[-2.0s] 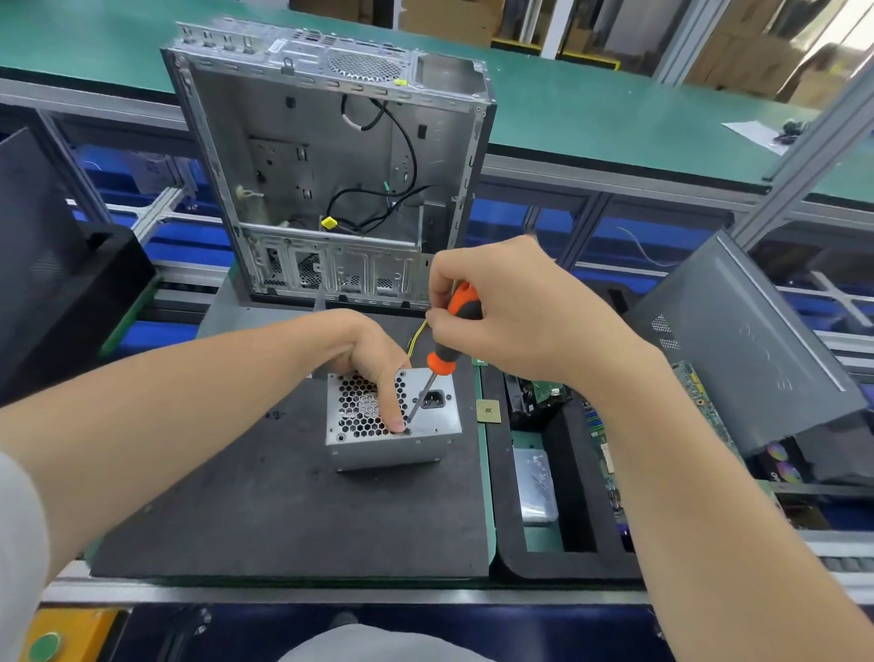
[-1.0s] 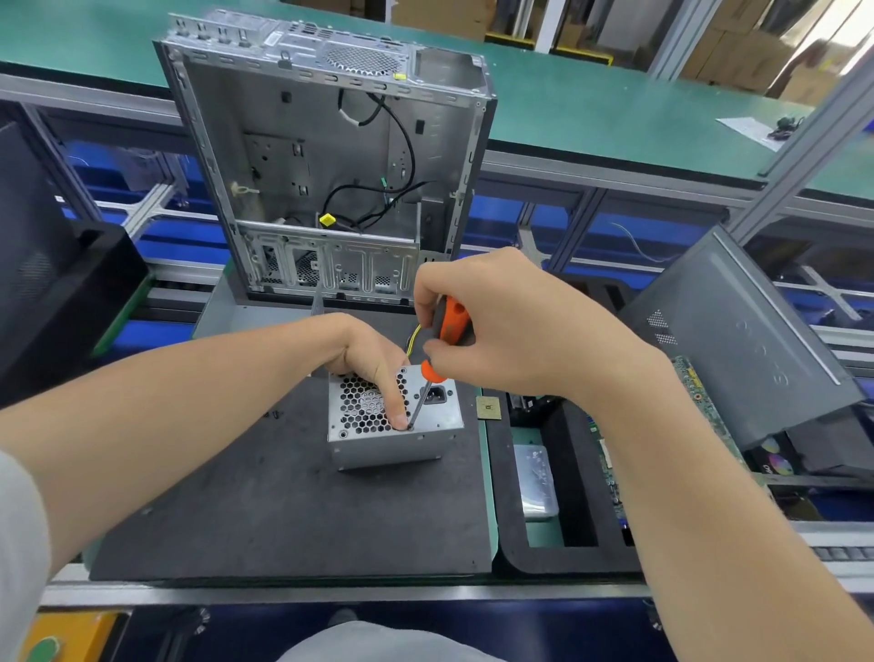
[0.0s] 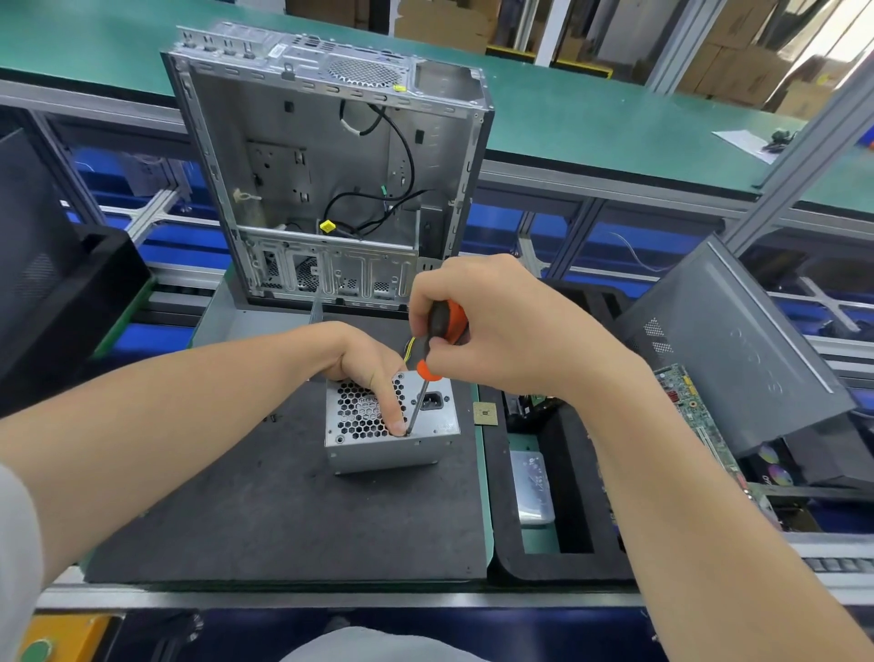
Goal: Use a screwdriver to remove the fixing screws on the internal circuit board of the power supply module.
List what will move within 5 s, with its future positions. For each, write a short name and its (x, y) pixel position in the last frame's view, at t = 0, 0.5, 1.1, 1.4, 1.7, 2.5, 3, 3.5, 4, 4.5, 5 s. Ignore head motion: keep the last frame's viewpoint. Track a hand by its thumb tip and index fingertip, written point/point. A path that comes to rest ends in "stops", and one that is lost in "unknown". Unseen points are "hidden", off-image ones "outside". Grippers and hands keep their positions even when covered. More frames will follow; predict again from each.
orange and black screwdriver: (433, 362) (437, 365) (447, 364) (447, 373) (452, 371) (477, 377) (406, 357) (293, 351) (336, 330) (452, 360) (457, 379)
small metal screw: (407, 434) (408, 435) (407, 434) (407, 440) (403, 421) (391, 411) (285, 377) (280, 416) hidden hidden hidden
left hand: (390, 432)/(406, 403) (394, 437)/(408, 408) (402, 438)/(412, 391) (406, 443)/(424, 372) (408, 437)/(407, 426) (401, 429)/(396, 432) (286, 377)/(286, 382) (258, 423)/(254, 425) (267, 385)/(271, 397) (358, 368)/(367, 391) (348, 381)/(369, 390)
right hand: (429, 346)/(423, 338) (421, 327)/(428, 326) (448, 332)/(443, 331) (445, 341)/(444, 338) (455, 336)/(446, 335) (483, 340)/(482, 340) (429, 327)/(434, 326) (307, 358)/(331, 362) (345, 354)/(337, 323) (425, 360)/(453, 386) (426, 377)/(460, 408)

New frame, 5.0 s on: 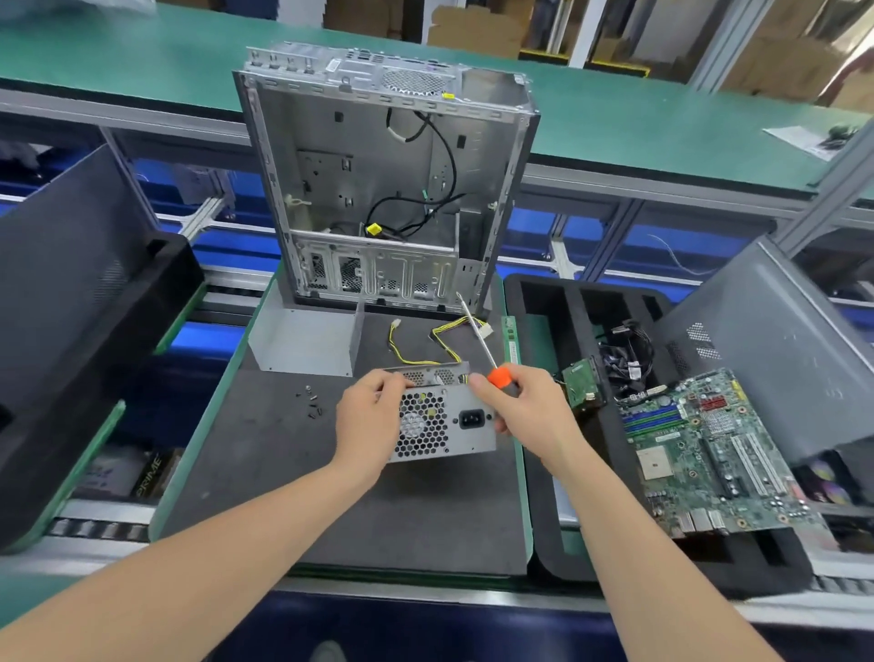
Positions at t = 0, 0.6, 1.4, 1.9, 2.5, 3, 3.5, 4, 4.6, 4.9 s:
orange and black screwdriver: (501, 377) (490, 457) (487, 444) (487, 444) (483, 447) (486, 453) (480, 455) stops
silver power supply unit: (440, 414) (425, 443) (424, 442) (423, 442) (420, 449) (432, 447) (418, 452) (434, 448) (443, 446) (445, 447)
small black cooling fan: hidden (411, 469) (411, 465) (407, 457) (415, 458) (412, 457) (421, 418) stops
left hand: (395, 376)/(414, 386) (404, 454)/(405, 460) (404, 448)/(405, 462) (400, 432)/(410, 447) (427, 391)/(436, 394) (420, 481)/(429, 453) (430, 398)/(434, 385) (454, 461)/(454, 410) (479, 486)/(464, 426) (480, 484)/(462, 428)
right hand: (471, 374)/(503, 405) (458, 478)/(470, 484) (475, 458)/(469, 459) (473, 460)/(470, 461) (465, 464)/(473, 462) (471, 481)/(473, 477) (466, 474)/(470, 477) stops

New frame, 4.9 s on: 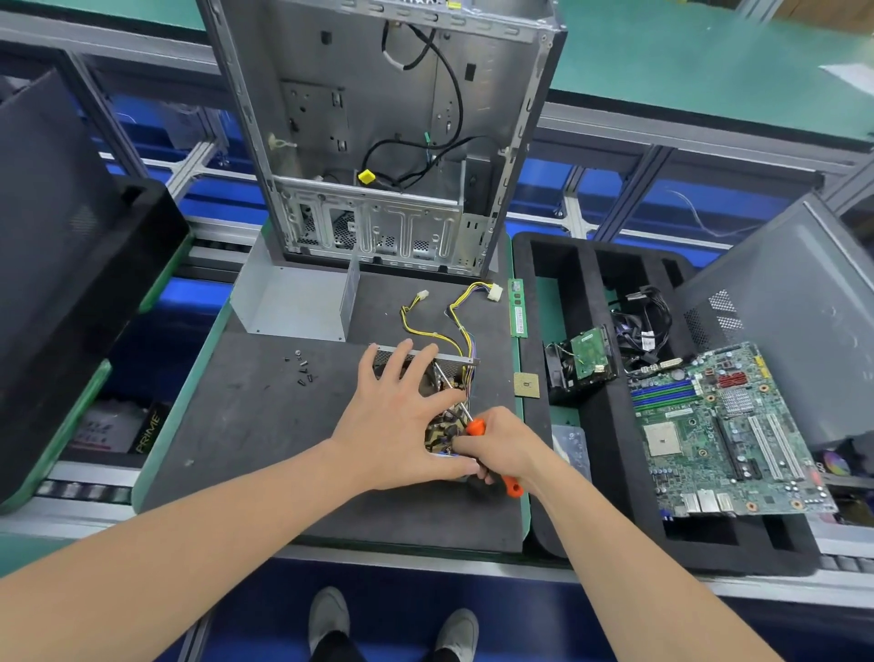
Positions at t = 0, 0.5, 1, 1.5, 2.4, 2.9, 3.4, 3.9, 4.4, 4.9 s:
orange and black screwdriver: (477, 427) (500, 422) (499, 343) (364, 263) (379, 262) (481, 315) (505, 384) (506, 362) (503, 349) (493, 353)
silver power supply unit: (442, 419) (438, 421) (417, 417) (417, 417) (417, 417) (417, 417) (432, 412) (427, 403) (419, 420) (405, 414)
small black cooling fan: (415, 386) (414, 386) (375, 341) (295, 275) (293, 290) stops
left hand: (477, 464)/(461, 402) (434, 430)/(450, 370) (401, 380)/(390, 294) (303, 310)/(307, 243) (329, 275)/(332, 264) (411, 352)/(422, 351) (445, 439)/(439, 434) (439, 438)/(415, 423) (437, 429)/(406, 404) (418, 417)/(391, 395)
right hand: (459, 445)/(470, 459) (483, 452)/(491, 459) (481, 370)/(502, 372) (356, 275)/(362, 271) (360, 271)/(378, 278) (472, 327)/(493, 335) (486, 395)/(495, 399) (496, 383)/(507, 358) (466, 348)/(483, 371) (461, 360)/(464, 368)

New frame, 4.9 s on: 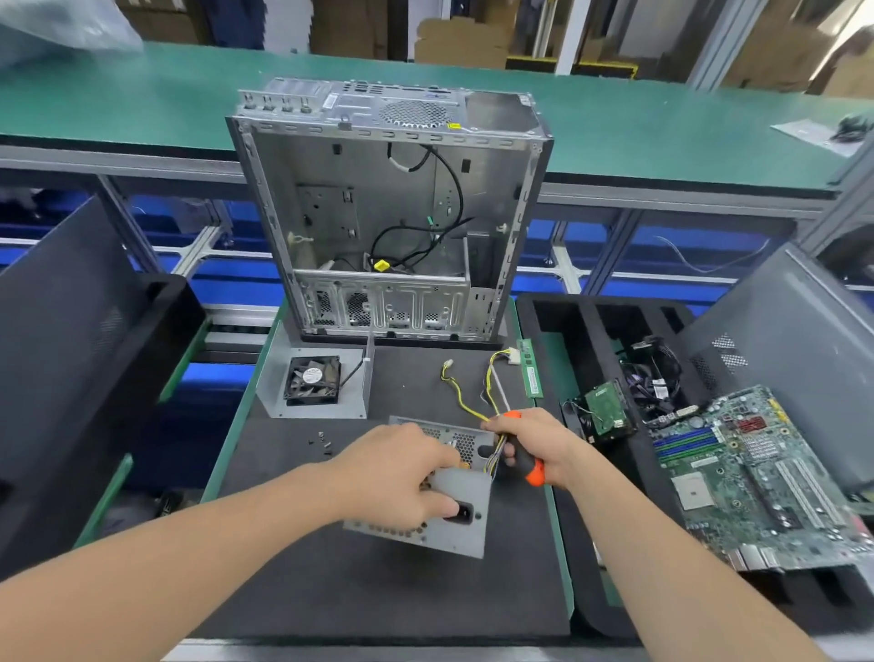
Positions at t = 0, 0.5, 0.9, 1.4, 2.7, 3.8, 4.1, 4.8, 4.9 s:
orange and black screwdriver: (515, 420) (489, 406) (488, 375) (485, 331) (510, 328) (502, 338) (501, 336) (495, 331) (493, 330)
silver power supply unit: (434, 491) (437, 481) (442, 446) (443, 437) stops
left hand: (454, 500)/(425, 479) (477, 476)/(446, 458) (480, 430)/(452, 420) (478, 400)/(471, 396) (459, 405)/(473, 387) stops
right hand: (484, 430)/(487, 437) (473, 430)/(482, 426) (464, 397)/(461, 407) (491, 358)/(480, 323) (495, 299)/(527, 304) (485, 310)/(517, 307) (486, 307)/(520, 307) (477, 313)/(501, 301) (473, 319)/(493, 299)

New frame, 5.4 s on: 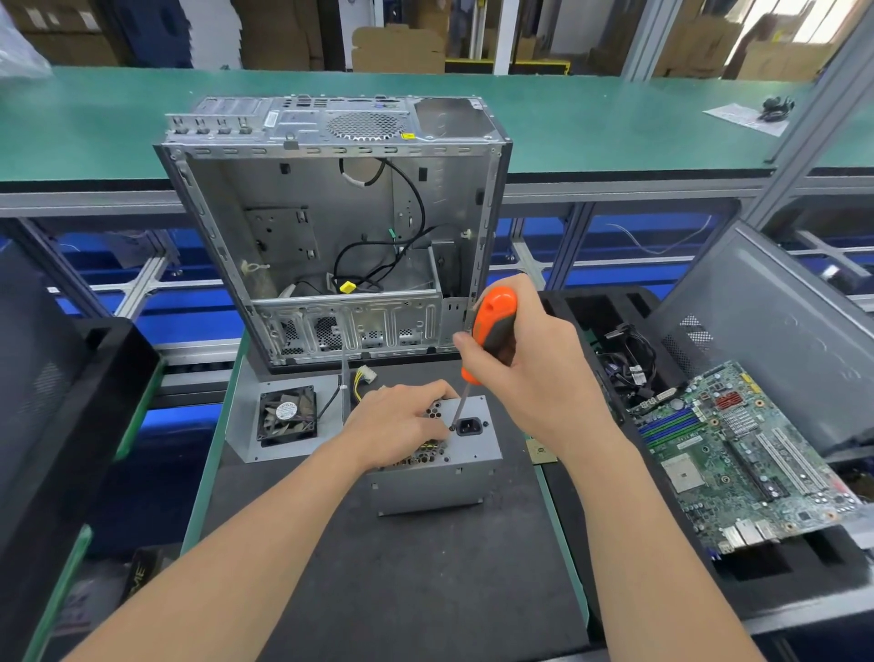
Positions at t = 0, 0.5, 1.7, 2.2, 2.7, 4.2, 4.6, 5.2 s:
orange and black screwdriver: (481, 349) (466, 346) (459, 362) (453, 352) (451, 362) (453, 365) (454, 365) (467, 363)
left hand: (445, 427)/(455, 407) (444, 428)/(452, 411) (445, 421)/(446, 422) (435, 431)/(430, 422) (439, 423)/(441, 425) (439, 423)/(442, 431) (443, 425)/(446, 429) (441, 422)/(437, 419)
right hand: (455, 335)/(486, 316) (445, 349)/(456, 307) (430, 317)/(461, 326) (438, 328)/(430, 328) (440, 339)/(434, 347) (454, 358)/(439, 339) (432, 335)/(436, 329) (430, 316)/(470, 316)

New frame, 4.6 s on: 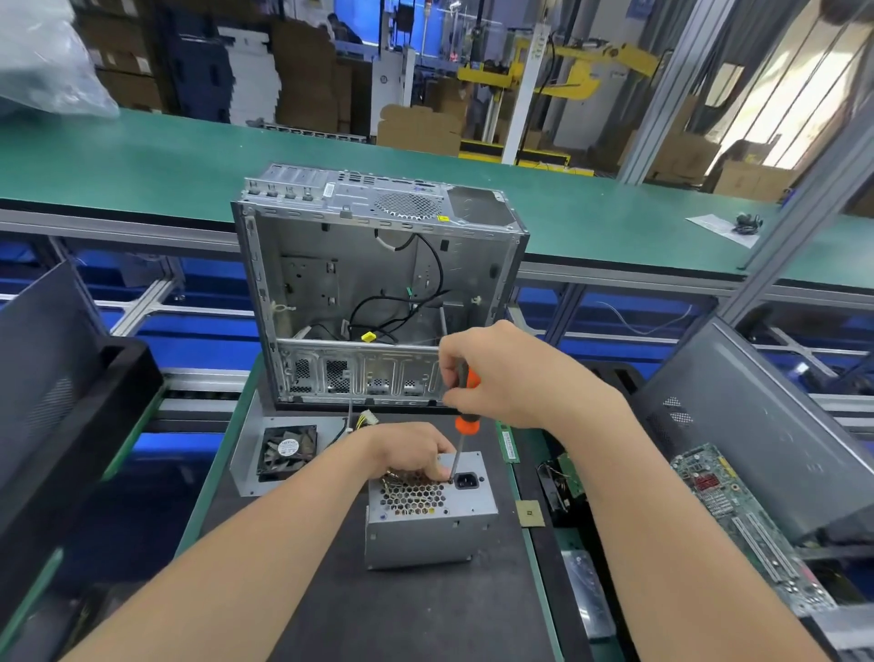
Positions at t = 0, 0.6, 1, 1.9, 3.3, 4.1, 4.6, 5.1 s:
left hand: (442, 477)/(446, 481) (441, 474)/(439, 470) (444, 475)/(455, 481) (442, 482)/(460, 460) (443, 483)/(460, 460) (440, 482)/(460, 462) (442, 480)/(461, 457) (436, 480)/(459, 452)
right hand: (450, 391)/(455, 386) (448, 374)/(485, 378) (467, 422)/(457, 392) (447, 378)/(473, 384) (470, 414)/(453, 386) (450, 381)/(467, 385) (444, 382)/(457, 380) (450, 388)/(450, 385)

